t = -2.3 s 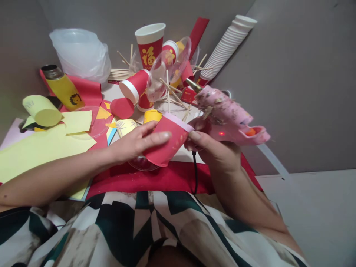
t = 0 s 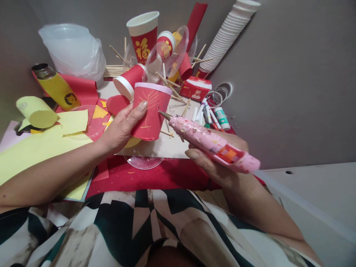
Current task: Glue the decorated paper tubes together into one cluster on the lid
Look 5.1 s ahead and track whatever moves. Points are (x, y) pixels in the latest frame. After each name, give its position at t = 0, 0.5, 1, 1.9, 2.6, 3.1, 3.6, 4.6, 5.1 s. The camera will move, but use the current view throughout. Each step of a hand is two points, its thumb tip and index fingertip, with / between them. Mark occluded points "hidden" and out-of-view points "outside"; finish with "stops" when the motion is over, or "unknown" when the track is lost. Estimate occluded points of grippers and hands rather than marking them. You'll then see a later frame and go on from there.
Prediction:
red paper tube with gold tree drawing: (150, 111) (149, 111) (149, 110) (152, 116) (150, 112) (155, 123) (169, 143) (173, 143) (167, 142)
pink hot glue gun: (209, 141) (206, 150) (204, 158) hidden hidden (228, 126) hidden hidden hidden
left hand: (146, 102)/(155, 109) (146, 99)/(157, 106) (140, 97)/(156, 107) (146, 104)/(157, 113) (140, 99)/(153, 108) (145, 99)/(161, 115) (161, 120)/(174, 138) (145, 170)/(149, 172) (146, 171)/(150, 173)

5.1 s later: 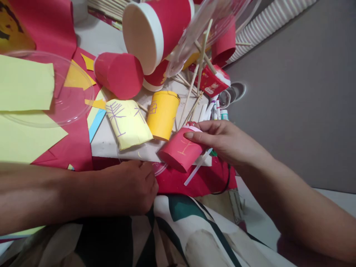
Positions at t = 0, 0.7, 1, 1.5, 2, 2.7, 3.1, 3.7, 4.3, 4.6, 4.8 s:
red paper tube with gold tree drawing: (182, 148) (177, 145) (178, 144) (173, 148) (170, 148) (156, 120) stops
clear round plastic lid: (155, 163) (146, 153) (146, 152) (151, 155) (148, 155) (148, 157) (143, 157) (136, 154) (135, 163) (124, 155) (121, 155)
golden yellow paper tube: (163, 115) (163, 115) (163, 115) (163, 115) (163, 115) (163, 115) (163, 115) (163, 115) (163, 115) (163, 115) (124, 104)
left hand: (147, 183)/(150, 182) (150, 179)/(164, 169) (148, 178)/(159, 166) (145, 178)/(154, 170) (146, 179)/(154, 170) (144, 175)/(140, 178) (138, 173)/(137, 178) (146, 175)/(144, 171) (141, 61)/(130, 34) (117, 78)/(121, 57) (121, 83)/(127, 62)
right hand: (182, 135)/(187, 141) (174, 129)/(179, 137) (193, 130)/(191, 126) (176, 157)/(165, 145) (174, 158)/(165, 143) (172, 174)/(170, 167) (163, 169)/(164, 163) (155, 166)/(154, 167) (167, 180)/(156, 172) (140, 169)/(129, 152) (142, 165)/(126, 147)

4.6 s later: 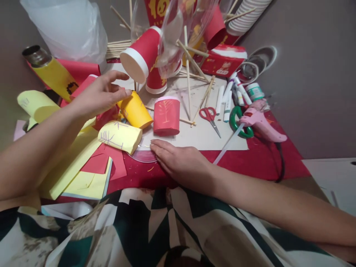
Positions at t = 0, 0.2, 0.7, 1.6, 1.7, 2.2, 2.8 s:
golden yellow paper tube: (135, 111) (135, 108) (135, 105) (143, 113) (143, 114) (140, 115) (139, 115)
left hand: (129, 95)/(130, 82) (132, 97)/(134, 83) (132, 96)/(136, 90) (155, 121)/(154, 121) (154, 120)/(153, 123) (151, 119)/(150, 123) (152, 120)/(153, 122)
right hand: (159, 157)/(148, 145) (160, 154)/(146, 142) (156, 148)/(142, 139) (170, 103)/(169, 106) (169, 105)/(171, 109) (175, 98)/(182, 105) (167, 102)/(174, 106)

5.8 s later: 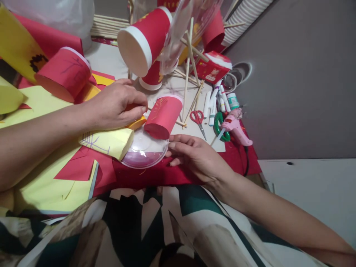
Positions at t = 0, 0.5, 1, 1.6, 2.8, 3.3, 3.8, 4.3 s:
red paper tube with gold tree drawing: (164, 116) (181, 113) (210, 113) (239, 125) (190, 113) (207, 105) (222, 104) (221, 101)
clear round plastic lid: (145, 149) (153, 149) (180, 185) (215, 173) (187, 163) (207, 167) (222, 174) (223, 171)
golden yellow paper tube: (136, 120) hidden hidden hidden (179, 125) (200, 125) hidden hidden
pale yellow paper tube with purple tree drawing: (110, 142) (123, 144) (138, 145) (162, 145) (138, 170) (147, 177) (152, 197) (154, 193)
left hand: (146, 110)/(141, 119) (161, 111)/(168, 110) (203, 182)/(221, 149) unknown
right hand: (166, 145)/(166, 141) (173, 146)/(173, 142) (192, 164)/(179, 152) (214, 163)/(207, 152) (188, 147)/(178, 131) (199, 145)/(185, 128) (205, 147)/(178, 127) (204, 146)/(175, 126)

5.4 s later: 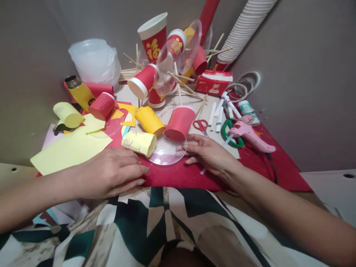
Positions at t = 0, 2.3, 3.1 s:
red paper tube with gold tree drawing: (180, 123) (177, 130) (177, 130)
pink hot glue gun: (250, 136) (292, 141) (214, 170)
red paper tube with purple drawing: (102, 106) (169, 196) (178, 197)
left hand: (144, 180)/(149, 175) (150, 182)/(158, 170) (173, 170)/(173, 167)
right hand: (179, 147)/(182, 140) (253, 140)/(245, 146) (195, 174)/(190, 166)

